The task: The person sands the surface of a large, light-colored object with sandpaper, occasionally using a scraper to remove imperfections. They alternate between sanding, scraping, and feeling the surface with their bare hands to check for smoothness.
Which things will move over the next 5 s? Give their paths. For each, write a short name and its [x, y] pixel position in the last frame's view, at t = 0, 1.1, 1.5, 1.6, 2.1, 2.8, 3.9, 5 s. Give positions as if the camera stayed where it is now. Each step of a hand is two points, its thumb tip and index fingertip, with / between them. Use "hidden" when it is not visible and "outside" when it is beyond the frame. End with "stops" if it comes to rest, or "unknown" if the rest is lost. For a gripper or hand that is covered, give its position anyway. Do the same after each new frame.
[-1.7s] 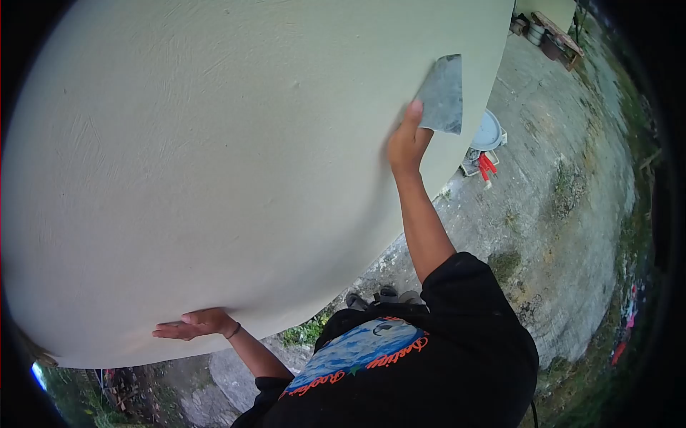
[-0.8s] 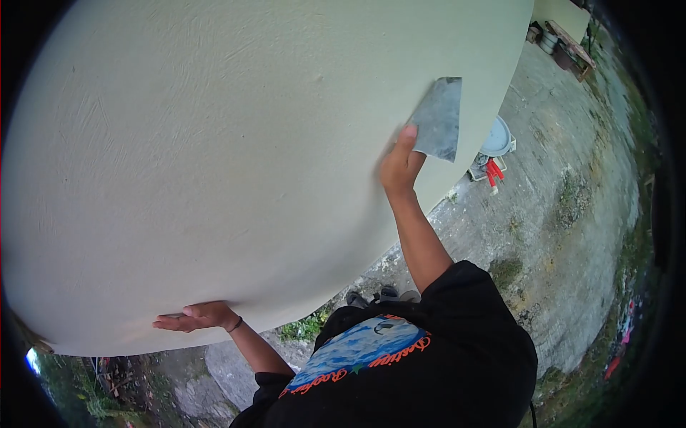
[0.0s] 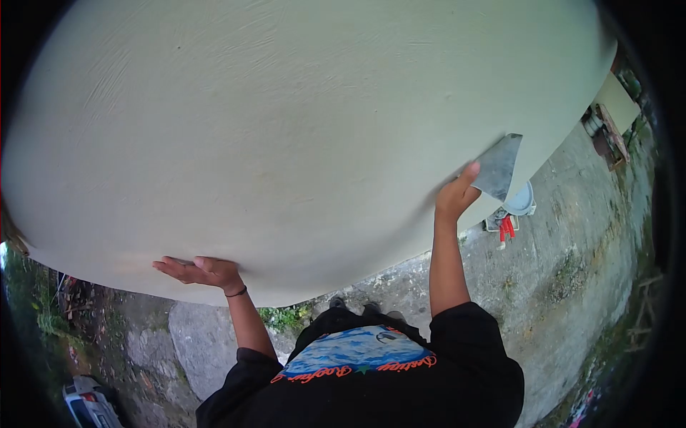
grey and tan sandpaper sheet: [497, 167] [326, 246] [327, 240] [333, 252] [346, 243] [312, 233] [266, 300] [261, 308]
right hand: [461, 170]/[465, 160] [321, 248]/[339, 227] [317, 243]/[345, 222] [325, 250]/[350, 231] [335, 240]/[358, 221] [296, 235]/[318, 207] [270, 296]/[271, 287] [273, 293]/[278, 302]

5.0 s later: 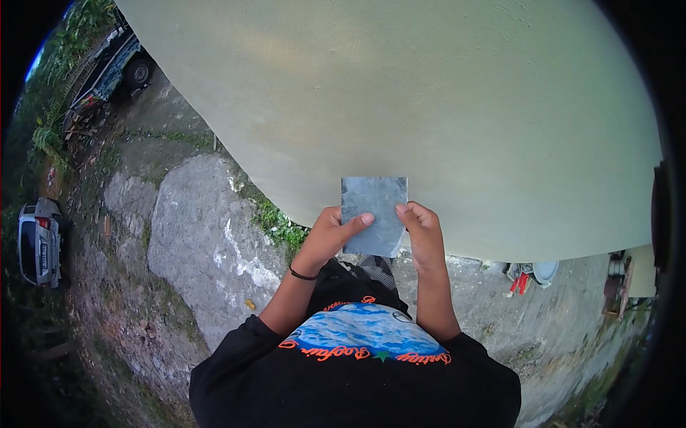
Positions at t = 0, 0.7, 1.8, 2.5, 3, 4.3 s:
grey and tan sandpaper sheet: [374, 214] [269, 127] [225, 105] [275, 125] [242, 122] [238, 112]
left hand: [372, 217]/[376, 217] [289, 137]/[268, 120] [240, 105]/[221, 98] [295, 131]/[271, 110] [256, 119]/[235, 112] [257, 110]/[233, 103]
right hand: [404, 205]/[400, 218] [529, 183]/[558, 188] stops

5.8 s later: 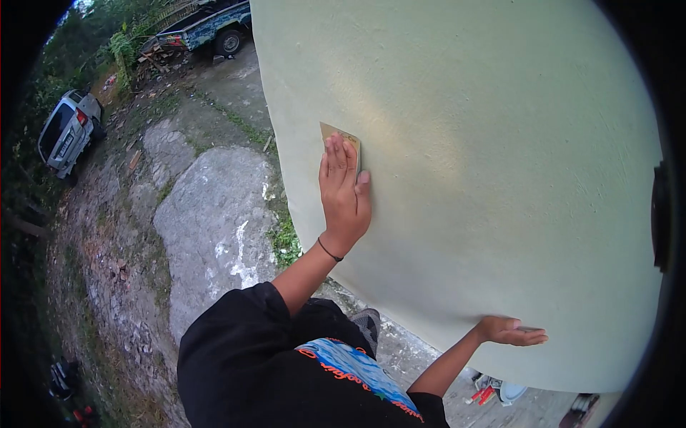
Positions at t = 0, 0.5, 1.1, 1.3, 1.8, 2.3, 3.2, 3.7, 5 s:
grey and tan sandpaper sheet: [343, 152] [346, 136] [351, 112] [352, 102] [362, 88] [348, 63] [319, 21] [382, 87] [343, 22]

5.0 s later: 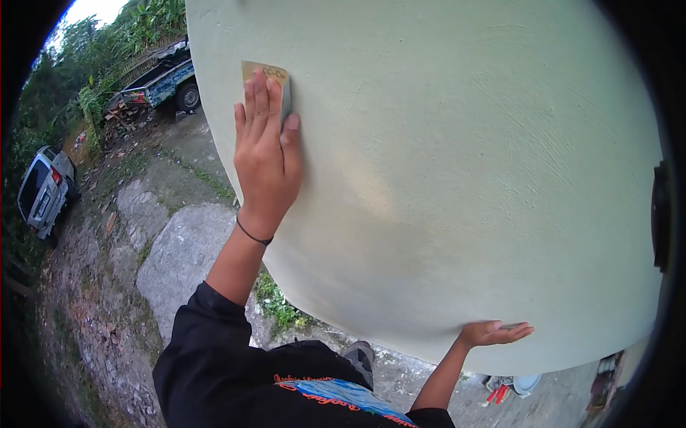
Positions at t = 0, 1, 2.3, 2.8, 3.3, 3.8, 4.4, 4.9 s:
grey and tan sandpaper sheet: [267, 96] [248, 81] [281, 156] [252, 81] [335, 170] [289, 281] [318, 313] [251, 264]
left hand: [294, 118]/[277, 79] [271, 95]/[259, 76] [300, 175]/[286, 146] [284, 98]/[264, 69] [356, 199]/[350, 158] [271, 270]/[289, 270] [306, 302]/[317, 295] [262, 281]/[255, 253]
right hand: [504, 323]/[529, 324] [504, 322]/[529, 322] [503, 321]/[529, 323] [503, 321]/[529, 321] [503, 321]/[528, 321] [501, 323]/[527, 322] [393, 331]/[416, 304] [532, 282]/[560, 260]

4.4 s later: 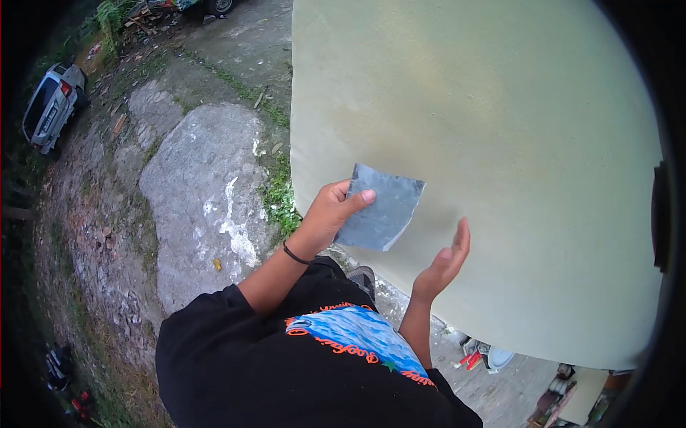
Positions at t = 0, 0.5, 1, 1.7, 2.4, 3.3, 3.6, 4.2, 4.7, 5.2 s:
grey and tan sandpaper sheet: [379, 209] [326, 131] [341, 66] [361, 107] [385, 70] [505, 40] [526, 94] [544, 52] [525, 121] [502, 136]
left hand: [372, 192]/[379, 189] [341, 151]/[330, 122] [361, 75]/[336, 57] [376, 122]/[360, 99] [398, 81]/[375, 53] [519, 71]/[507, 23] [527, 125]/[543, 91] [548, 83]/[559, 44] [527, 146]/[548, 117] [506, 160]/[525, 130]
right hand: [451, 246]/[472, 225] [595, 226]/[618, 217] [606, 215]/[631, 210] [603, 217]/[631, 216] [581, 209]/[613, 214] [575, 210]/[602, 206] [571, 212]/[599, 209] stops

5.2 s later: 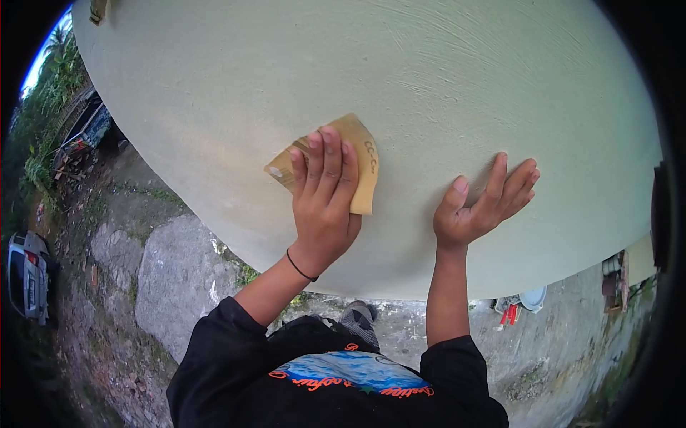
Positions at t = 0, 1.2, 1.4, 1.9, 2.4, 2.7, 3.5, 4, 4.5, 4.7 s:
grey and tan sandpaper sheet: [328, 166] [365, 193] [287, 90] [333, 123] [353, 148] [302, 117] [302, 183] [276, 168] [260, 147] [284, 142]
left hand: [353, 181]/[347, 140] [379, 205]/[387, 170] [335, 104]/[295, 54] [362, 142]/[348, 91] [376, 172]/[376, 123] [330, 142]/[310, 87] [331, 194]/[307, 161] [304, 180]/[280, 148] [291, 165]/[261, 131] [316, 159]/[288, 119]

